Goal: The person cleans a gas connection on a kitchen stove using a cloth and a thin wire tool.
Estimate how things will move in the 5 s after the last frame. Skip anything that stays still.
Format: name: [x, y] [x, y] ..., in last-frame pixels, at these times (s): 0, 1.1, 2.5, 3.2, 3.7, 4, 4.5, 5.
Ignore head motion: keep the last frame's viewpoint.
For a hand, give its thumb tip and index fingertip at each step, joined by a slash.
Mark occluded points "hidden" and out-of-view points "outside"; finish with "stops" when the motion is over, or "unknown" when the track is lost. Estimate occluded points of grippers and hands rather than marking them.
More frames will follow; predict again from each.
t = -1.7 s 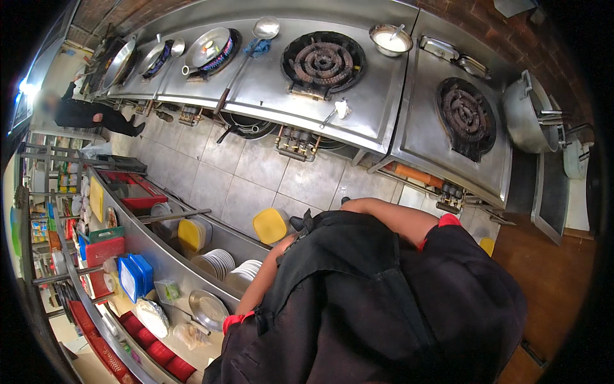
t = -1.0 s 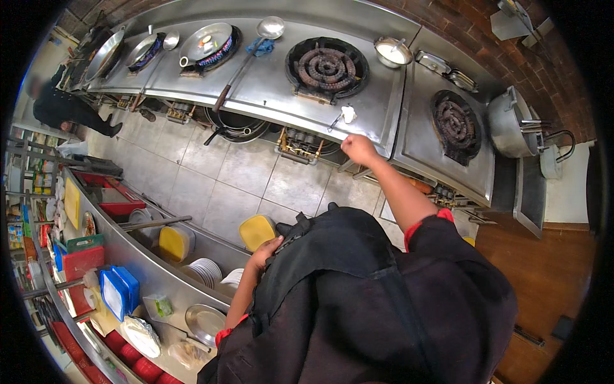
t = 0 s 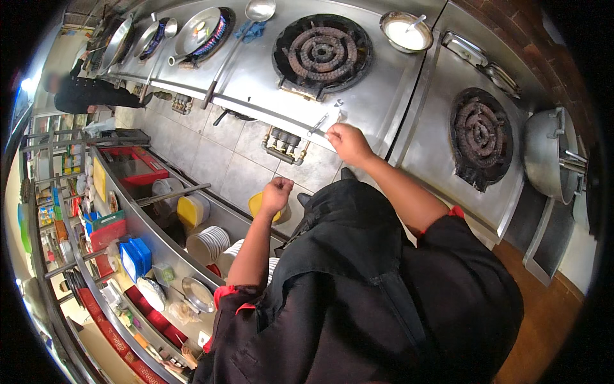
left hand: [291, 182]/[289, 185] [348, 122]/[351, 113] [281, 154]/[278, 152] stops
right hand: [328, 136]/[330, 137] [352, 200]/[351, 199] [305, 121]/[297, 117] [306, 122]/[298, 119] [305, 121]/[297, 119] [305, 120]/[298, 115] [296, 132]/[292, 130] [291, 134]/[287, 133]

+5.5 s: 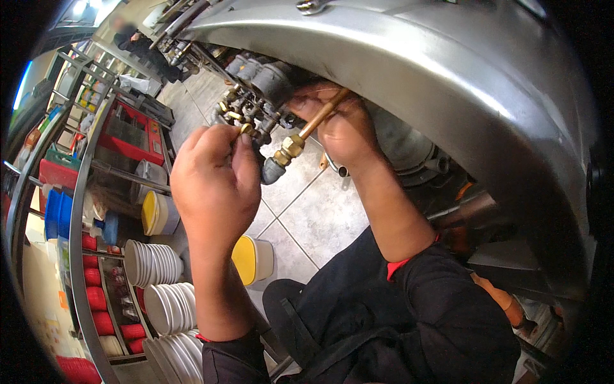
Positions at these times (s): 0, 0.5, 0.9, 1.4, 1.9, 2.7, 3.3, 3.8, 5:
crumpled white cloth: hidden hidden [233, 191] [270, 203] [268, 205] [247, 213] [254, 197] [251, 200] hidden
thin wire tool: [324, 91] [306, 133] [293, 163] [280, 195] [278, 195] [311, 151] [338, 121] hidden hidden
left hand: [244, 138]/[236, 142] [240, 139]/[234, 141] [248, 193]/[225, 164] [249, 201]/[258, 188] [274, 210]/[263, 187] [252, 203]/[251, 196] [263, 181]/[251, 177] [263, 183]/[251, 179] unknown
right hand: [291, 104]/[283, 96] [290, 102]/[282, 92] [313, 97]/[309, 83] [290, 187]/[283, 184] [283, 197]/[279, 191] [333, 142]/[326, 140] [361, 83]/[322, 69] [356, 73]/[332, 58] [367, 84]/[347, 68]

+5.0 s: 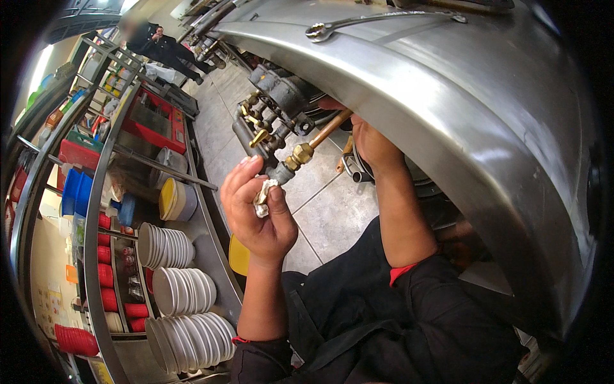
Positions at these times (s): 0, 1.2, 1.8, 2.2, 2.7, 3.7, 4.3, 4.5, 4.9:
crumpled white cloth: hidden [264, 198] [263, 198] [264, 198] [263, 197] [263, 198] [263, 197] [264, 197] [250, 203]
thin wire tool: hidden hidden hidden hidden hidden hidden [339, 121] [330, 133] [312, 158]
right hand: [381, 96]/[363, 79] [360, 94]/[343, 80] [357, 96]/[345, 82] [352, 100]/[344, 86] [317, 107]/[315, 93] [312, 110]/[306, 99] [315, 111]/[309, 99] [322, 105]/[317, 92] [361, 94]/[359, 85]

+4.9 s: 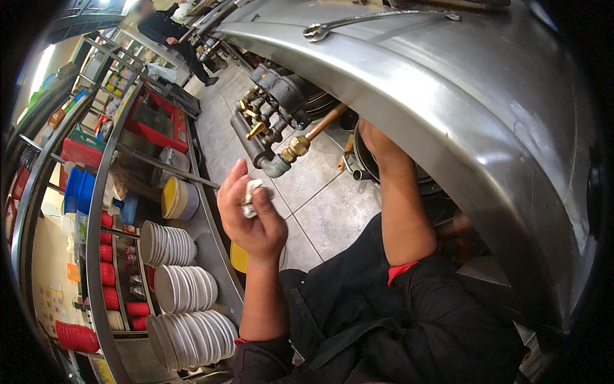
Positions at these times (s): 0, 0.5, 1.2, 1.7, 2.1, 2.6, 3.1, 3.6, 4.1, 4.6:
crumpled white cloth: [251, 198] [279, 197] [287, 200] [283, 201] [262, 200] [249, 186] [252, 189] stops
thin wire tool: [313, 155] [292, 186] [292, 188] [279, 196] [324, 169] hidden hidden hidden hidden hidden
left hand: [260, 184]/[249, 179] [281, 203]/[278, 183] [292, 207]/[284, 182] [286, 199]/[287, 191] [266, 198]/[264, 192] [266, 179]/[254, 163] stops
right hand: [361, 92]/[359, 84] [301, 185]/[299, 182] [300, 191]/[298, 187] [300, 196]/[298, 193] [333, 156]/[327, 160] [370, 101]/[346, 88] [397, 89]/[366, 73] [388, 94]/[370, 76] [375, 94]/[364, 77] [327, 104]/[321, 87]

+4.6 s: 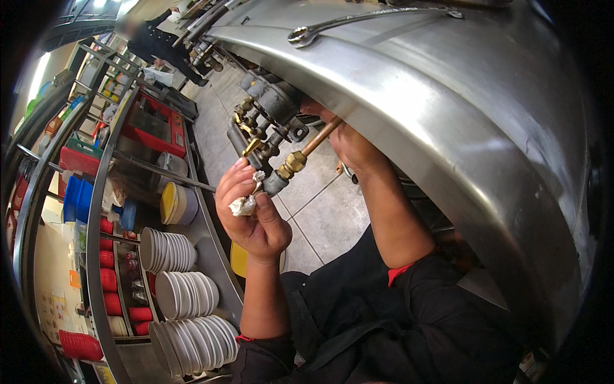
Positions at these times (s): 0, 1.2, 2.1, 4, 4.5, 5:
crumpled white cloth: [246, 203] [246, 203] [245, 202] [257, 212] [279, 218] [263, 210]
left hand: [260, 194]/[246, 179] [261, 193]/[248, 179] [261, 190]/[249, 180] [252, 206]/[259, 202] [288, 217]/[291, 216] [270, 207]/[275, 207]
right hand: [321, 109]/[315, 91] [314, 114]/[306, 97] [317, 112]/[313, 89] [294, 197]/[291, 191] [304, 223]/[302, 219] [330, 189]/[331, 188]

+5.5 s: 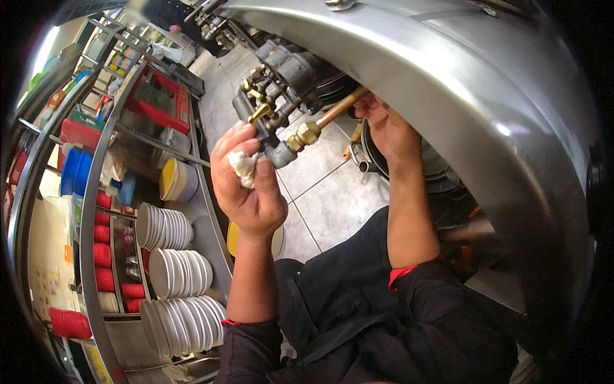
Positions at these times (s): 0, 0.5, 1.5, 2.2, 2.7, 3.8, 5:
right hand: [393, 86]/[375, 76] [387, 76]/[342, 64] [408, 87]/[382, 66] [391, 87]/[372, 68] [334, 95]/[327, 76] [329, 95]/[325, 76] [346, 88]/[339, 76]

